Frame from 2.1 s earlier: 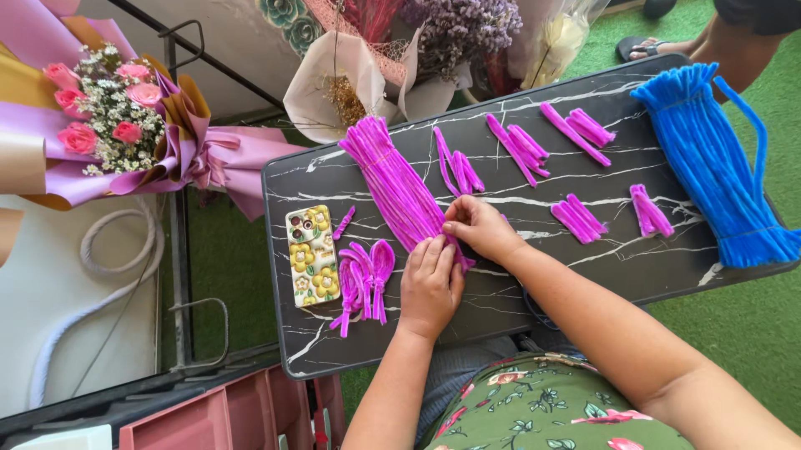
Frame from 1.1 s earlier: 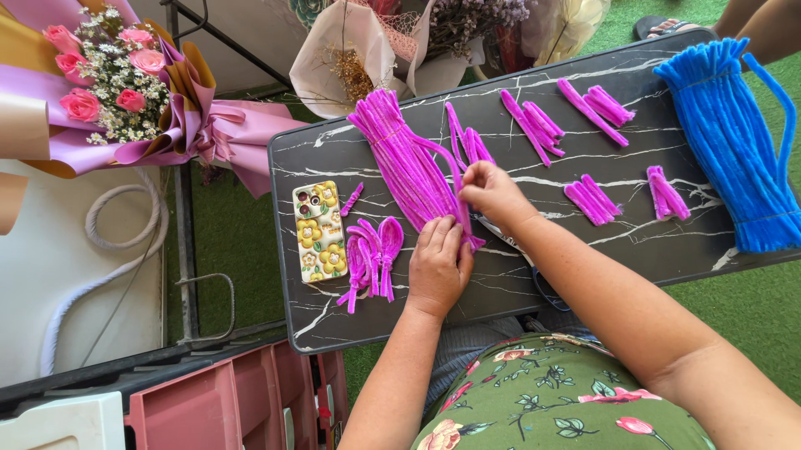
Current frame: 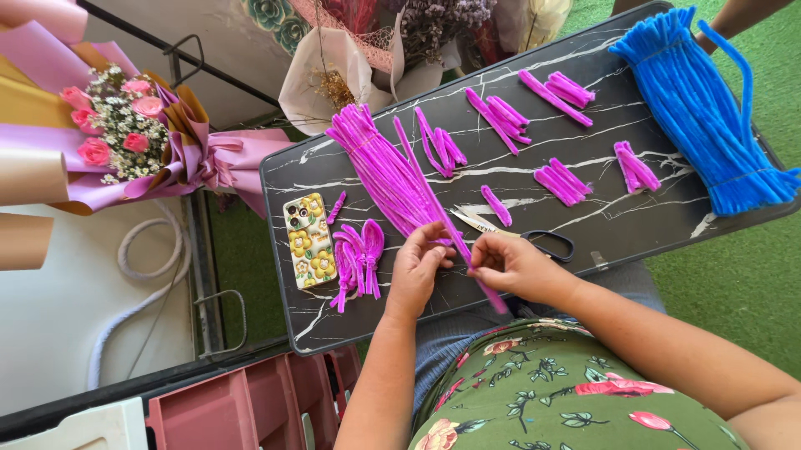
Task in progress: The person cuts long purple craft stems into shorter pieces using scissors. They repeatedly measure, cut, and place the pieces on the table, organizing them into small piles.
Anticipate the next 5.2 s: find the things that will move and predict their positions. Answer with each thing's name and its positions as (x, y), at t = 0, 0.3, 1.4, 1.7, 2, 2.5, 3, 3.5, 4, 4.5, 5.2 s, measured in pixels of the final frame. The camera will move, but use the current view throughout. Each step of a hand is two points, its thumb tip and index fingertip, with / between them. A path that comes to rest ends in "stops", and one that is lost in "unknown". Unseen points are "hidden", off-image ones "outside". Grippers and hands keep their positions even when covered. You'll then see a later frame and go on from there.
purple craft stem: (451, 228) (447, 222) (485, 240) (458, 231) (439, 213) (448, 196) (437, 204) (469, 231) (470, 249) stops
left hand: (443, 254)/(446, 231) (465, 259)/(460, 242) (448, 229)/(457, 200) (443, 240)/(447, 238) (425, 231)/(438, 227) (438, 218)/(455, 210) (434, 217)/(449, 222) (428, 220)/(436, 222) (422, 218)/(425, 217) (422, 206)/(436, 214) (428, 210)/(441, 219)
right hand: (475, 281)/(471, 271) (472, 285)/(469, 274) (513, 276)/(511, 266) (552, 262)/(542, 256) (559, 250)/(549, 244) (512, 263)/(511, 264) (509, 275)/(508, 268) (521, 274)/(517, 265) (507, 282)/(505, 271) (510, 273)/(502, 267) (508, 284)/(510, 294)

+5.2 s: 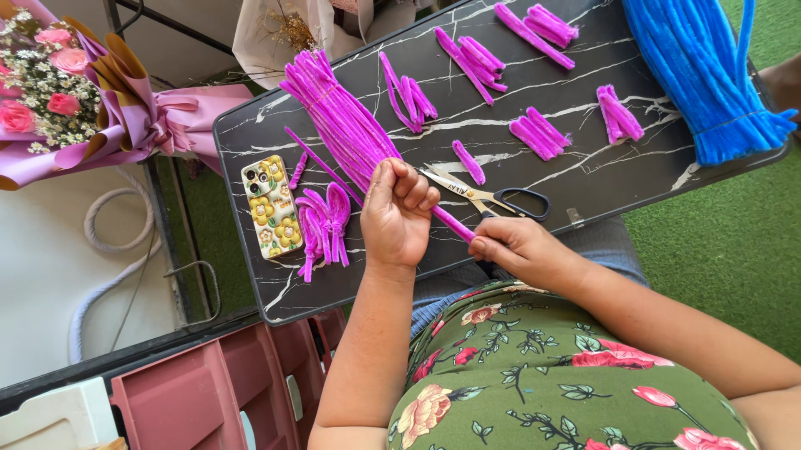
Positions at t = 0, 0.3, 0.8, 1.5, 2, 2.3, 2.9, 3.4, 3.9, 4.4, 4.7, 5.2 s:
black-handled scissors: (481, 198) (480, 197) (500, 214) (480, 213) (485, 214) (484, 215) (456, 196) stops
purple craft stem: (437, 211) (434, 217) (416, 210) (449, 180) (458, 183) (458, 195) hidden hidden hidden hidden hidden hidden
short purple stem piece: hidden hidden hidden hidden hidden hidden (431, 207) (455, 233) (464, 207) (456, 208) (458, 220) (458, 230)
short purple stem piece: hidden hidden hidden hidden hidden hidden (422, 209) (428, 242) (451, 240) (426, 224) (429, 227) (441, 260)
left hand: (386, 170)/(400, 179) (420, 200)/(426, 152) (410, 187)/(387, 145) (454, 196)/(419, 153) (466, 202)/(433, 160) (465, 210)/(430, 165) (431, 220)/(414, 181) (415, 216)/(423, 181) (466, 239)/(462, 237) (458, 221)/(448, 219) (460, 233)/(450, 228) (454, 241)/(470, 213)
right hand: (476, 247)/(479, 257) (519, 248)/(516, 219) (542, 260)/(534, 233) (510, 259)/(503, 222) (505, 252)/(503, 226) (499, 255)/(506, 234) (476, 225)/(472, 206) (486, 214)/(489, 215) (512, 197)/(508, 193) (480, 236)/(479, 230) (481, 247)/(480, 242) (487, 259)/(482, 256)

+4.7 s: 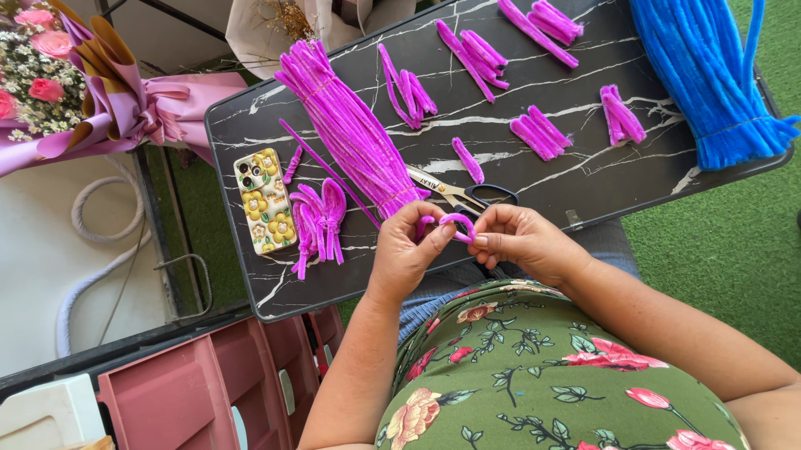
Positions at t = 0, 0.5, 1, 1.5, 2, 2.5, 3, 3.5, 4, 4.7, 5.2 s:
short purple stem piece: (453, 220) (454, 230) (456, 241) (478, 170) (476, 160) stops
short purple stem piece: (424, 226) (435, 261) (437, 256) (432, 244) (452, 216) (461, 222) (447, 202) (451, 207) (449, 219) (447, 228) (482, 153)
left hand: (455, 233)/(445, 228) (449, 242)/(466, 213) (442, 235)/(448, 225) (427, 207)/(437, 185) (449, 231)/(437, 180) (457, 245)/(467, 237) (439, 215)/(444, 213) (440, 210)/(441, 208) (432, 219)/(434, 206) (429, 222)/(435, 210) (459, 245)/(460, 230)
right hand: (477, 248)/(475, 241) (482, 260)/(477, 255) (482, 262)/(476, 255) (501, 194)/(502, 192) (471, 214)/(461, 195) (483, 210)/(473, 209) (475, 225)/(473, 223) (468, 232)/(467, 227) (473, 242)/(469, 235) (468, 251)/(463, 245) (497, 175)/(504, 168)

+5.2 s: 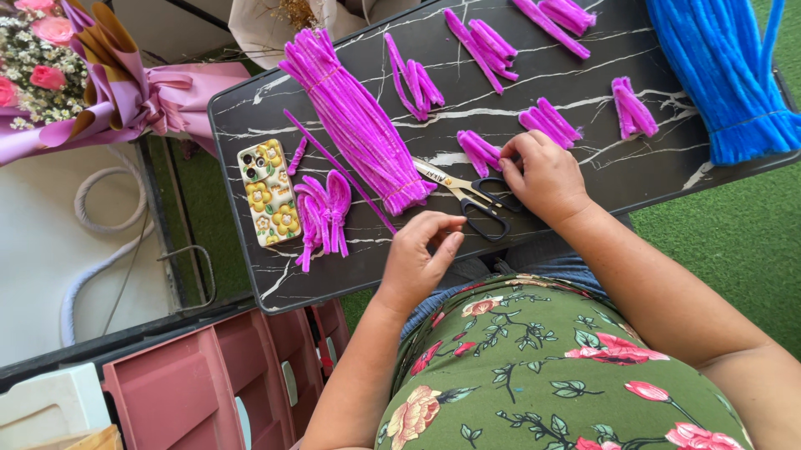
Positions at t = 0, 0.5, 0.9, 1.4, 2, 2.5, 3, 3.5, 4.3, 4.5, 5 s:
purple craft stem: (348, 175) (348, 177) (357, 184) (381, 163) (430, 189) (424, 157) (429, 147) (431, 155) (462, 207) (466, 215) (489, 196)
left hand: (465, 241)/(466, 225) (384, 238)/(392, 233) (388, 231)/(400, 225) (452, 231)/(460, 227) (416, 214)/(426, 184) (413, 188)/(419, 178) (419, 174)/(425, 166) (422, 175)/(423, 173) (410, 189)/(412, 185) (419, 198)/(412, 196) (425, 187)/(401, 131)
right hand: (504, 170)/(510, 163) (500, 191)/(504, 184) (450, 252)/(449, 250) (465, 242)/(465, 240) (533, 204)/(528, 204) (502, 215)/(499, 218) (488, 231)/(484, 231) (487, 241)/(484, 229) (508, 248)/(504, 241) (517, 256)/(513, 246) (542, 240)/(538, 227)

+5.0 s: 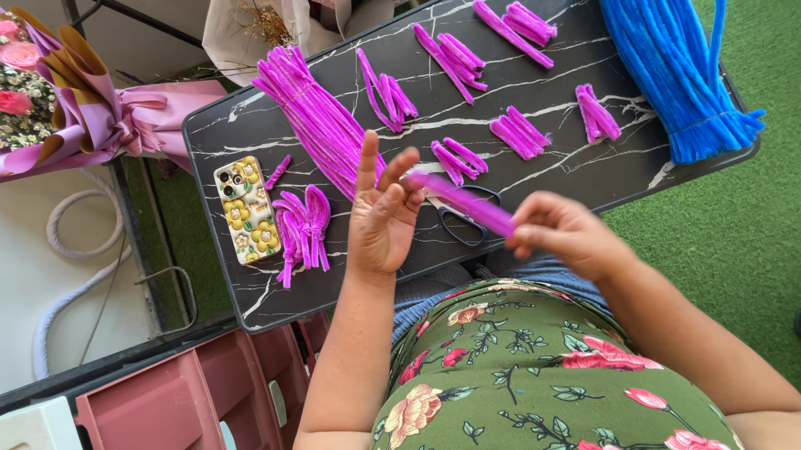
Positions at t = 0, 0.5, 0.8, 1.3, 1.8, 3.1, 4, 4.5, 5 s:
purple craft stem: (463, 202) (614, 103) (607, 105) (611, 110) stops
purple craft stem: hidden hidden hidden hidden (352, 160) (398, 202) (409, 148) (414, 155) (428, 202)
bundle of long purple stems: (325, 126) (325, 126) (325, 126) (332, 129) (357, 169) (336, 146) stops
left hand: (399, 197)/(374, 143) (325, 202)/(319, 187) (350, 189)/(355, 174) (343, 158)/(350, 151) (345, 154)/(350, 145) (377, 206)/(385, 196) (396, 185)/(408, 180) (405, 188)/(415, 185) (388, 190)/(391, 189)
right hand: (519, 243)/(514, 231) (656, 147)/(661, 142) (637, 153)/(648, 142) (649, 156)/(656, 151) (587, 174)/(589, 170) (514, 227)/(500, 233) (468, 232)/(466, 231) (460, 241)/(460, 234) (474, 245)/(473, 236)

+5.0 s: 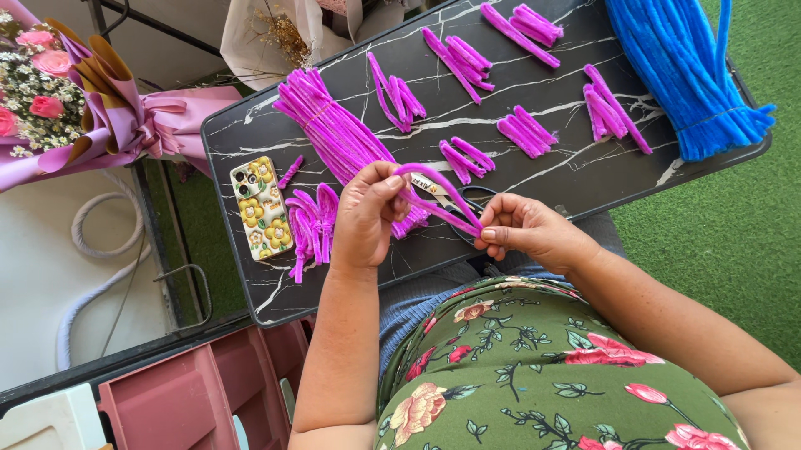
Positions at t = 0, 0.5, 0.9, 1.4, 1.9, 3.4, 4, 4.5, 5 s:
purple craft stem: (436, 198) (445, 209) (475, 214) (471, 219) (472, 226) (546, 117) stops
purple craft stem: hidden hidden hidden hidden hidden hidden (395, 149) (427, 217) (425, 203)
left hand: (397, 186)/(399, 185) (403, 195)/(399, 190) (378, 188)/(402, 148) (431, 208)/(448, 179) (427, 202)/(435, 190) (425, 227)/(417, 210) (426, 225)/(405, 207) (434, 228)/(432, 215) (409, 218)/(412, 211)
right hand: (482, 241)/(480, 232) (497, 250)/(492, 243) (530, 260)/(523, 249) (525, 262)/(518, 253) (523, 263)/(517, 255) (391, 176)/(392, 163) (444, 192)/(434, 181) (500, 242)/(494, 235) (545, 232)/(534, 221)

